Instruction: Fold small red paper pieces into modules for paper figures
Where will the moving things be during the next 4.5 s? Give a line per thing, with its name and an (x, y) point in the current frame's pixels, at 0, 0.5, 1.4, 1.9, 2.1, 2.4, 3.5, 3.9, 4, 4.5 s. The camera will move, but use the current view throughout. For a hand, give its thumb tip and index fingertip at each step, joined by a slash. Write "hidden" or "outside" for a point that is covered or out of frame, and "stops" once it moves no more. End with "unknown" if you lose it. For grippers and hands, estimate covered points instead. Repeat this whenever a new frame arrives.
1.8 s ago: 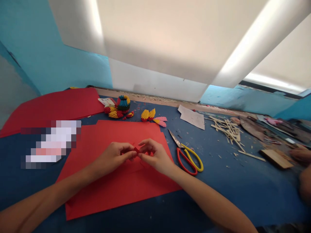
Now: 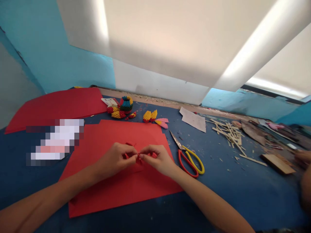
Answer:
small folded red paper piece: (138, 157) (138, 157) (138, 157) (136, 150) (134, 149) (140, 149) (141, 149) (138, 154) stops
left hand: (136, 157)/(137, 163) (136, 157)/(134, 164) (136, 159)/(137, 164) (136, 147)/(138, 151) (135, 145)/(136, 150) (134, 149)/(136, 153) (138, 148)/(138, 152) (137, 150)/(137, 157) (137, 152)/(137, 158) (137, 150)/(137, 160)
right hand: (140, 155)/(138, 157) (140, 155)/(140, 158) (140, 155)/(139, 157) (138, 162)/(136, 149) (137, 162)/(135, 146) (140, 152)/(141, 149) (143, 148)/(140, 150) (142, 152)/(139, 154) (141, 152)/(139, 155) (142, 154)/(139, 156)

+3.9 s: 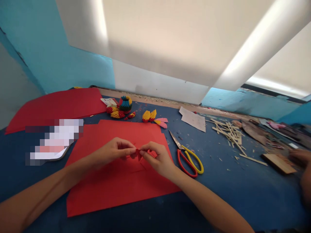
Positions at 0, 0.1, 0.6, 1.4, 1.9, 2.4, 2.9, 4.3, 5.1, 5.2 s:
left hand: (136, 150)/(136, 156) (136, 151)/(136, 157) (136, 150)/(137, 159) (137, 155)/(136, 159) (136, 151)/(137, 155) (136, 154)/(136, 159) (134, 155)/(135, 159) (136, 152)/(135, 156) (139, 151)/(131, 160) (139, 152)/(131, 161)
right hand: (141, 151)/(138, 154) (140, 152)/(138, 155) (141, 154)/(138, 156) (140, 155)/(137, 157) (139, 152)/(137, 153) (139, 155)/(137, 155) (139, 154)/(137, 156) (139, 153)/(143, 149) (138, 157)/(135, 153) (138, 157)/(136, 153)

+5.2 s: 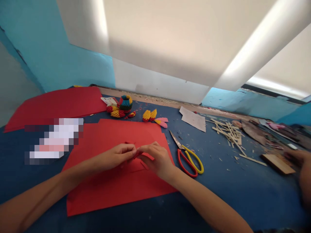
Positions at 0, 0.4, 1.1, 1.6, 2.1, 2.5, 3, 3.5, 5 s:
small folded red paper piece: (137, 153) (139, 151) (140, 154) (139, 154) (137, 151) (141, 146) (141, 156) stops
left hand: (139, 151)/(131, 161) (137, 154)/(138, 152) (136, 155)/(139, 154) (135, 154)/(138, 155) (134, 147)/(136, 152) (132, 143)/(133, 140) (137, 157)/(137, 155) (138, 157)/(142, 159) (138, 158)/(143, 158)
right hand: (138, 157)/(136, 152) (140, 154)/(139, 152) (141, 156)/(139, 154) (139, 157)/(138, 154) (140, 156)/(138, 152) (142, 148)/(144, 143) (148, 158)/(147, 161) (146, 162)/(145, 164) (146, 159)/(146, 160)

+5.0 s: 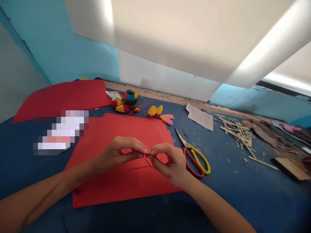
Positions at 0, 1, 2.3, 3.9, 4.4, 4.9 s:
small folded red paper piece: (147, 155) (147, 152) (145, 146) (138, 140) (135, 133) (131, 128)
left hand: (143, 155)/(148, 155) (144, 155)/(148, 154) (142, 148)/(146, 146) (139, 142)/(143, 138) (136, 137)/(139, 133) (132, 128)/(132, 125)
right hand: (151, 156)/(151, 157) (150, 156)/(148, 157) (149, 144)/(147, 150) unknown

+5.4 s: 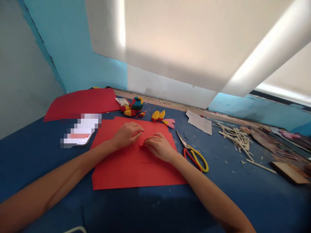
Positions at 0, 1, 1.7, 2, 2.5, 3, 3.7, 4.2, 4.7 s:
small folded red paper piece: (141, 133) (146, 141) (149, 138) (148, 138) (148, 139) (147, 137) (147, 136) (146, 140) (148, 141)
left hand: (142, 132)/(144, 133) (145, 148)/(145, 145) (147, 142)/(148, 140) (147, 142)/(145, 145) (145, 141)/(143, 145) (146, 139)/(142, 146) (147, 136)/(150, 141) (145, 138)/(145, 141) (145, 142)/(146, 141)
right hand: (147, 145)/(143, 147) (152, 142)/(147, 144) (148, 140)/(148, 139) (148, 140)/(149, 138) (150, 137)/(147, 139) (149, 137)/(147, 141) (149, 142)/(145, 143) (147, 142)/(145, 142) (148, 141)/(147, 144)

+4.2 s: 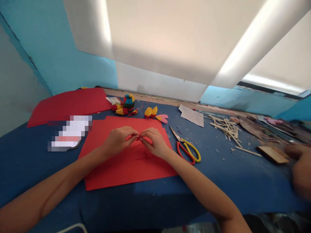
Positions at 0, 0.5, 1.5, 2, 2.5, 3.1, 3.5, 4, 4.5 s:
left hand: (137, 135)/(138, 138) (138, 139)/(140, 138) (138, 137)/(139, 137) (137, 136)/(137, 139) (139, 133)/(138, 137) (135, 138)/(136, 144) (136, 136)/(136, 143) (138, 136)/(136, 144) (137, 139)/(137, 145)
right hand: (140, 139)/(138, 139) (141, 138)/(141, 141) (144, 136)/(143, 139) (139, 140)/(140, 130) (146, 135)/(143, 130) (142, 138)/(140, 135) (144, 141)/(137, 141) (142, 142)/(139, 140) (142, 137)/(145, 131)

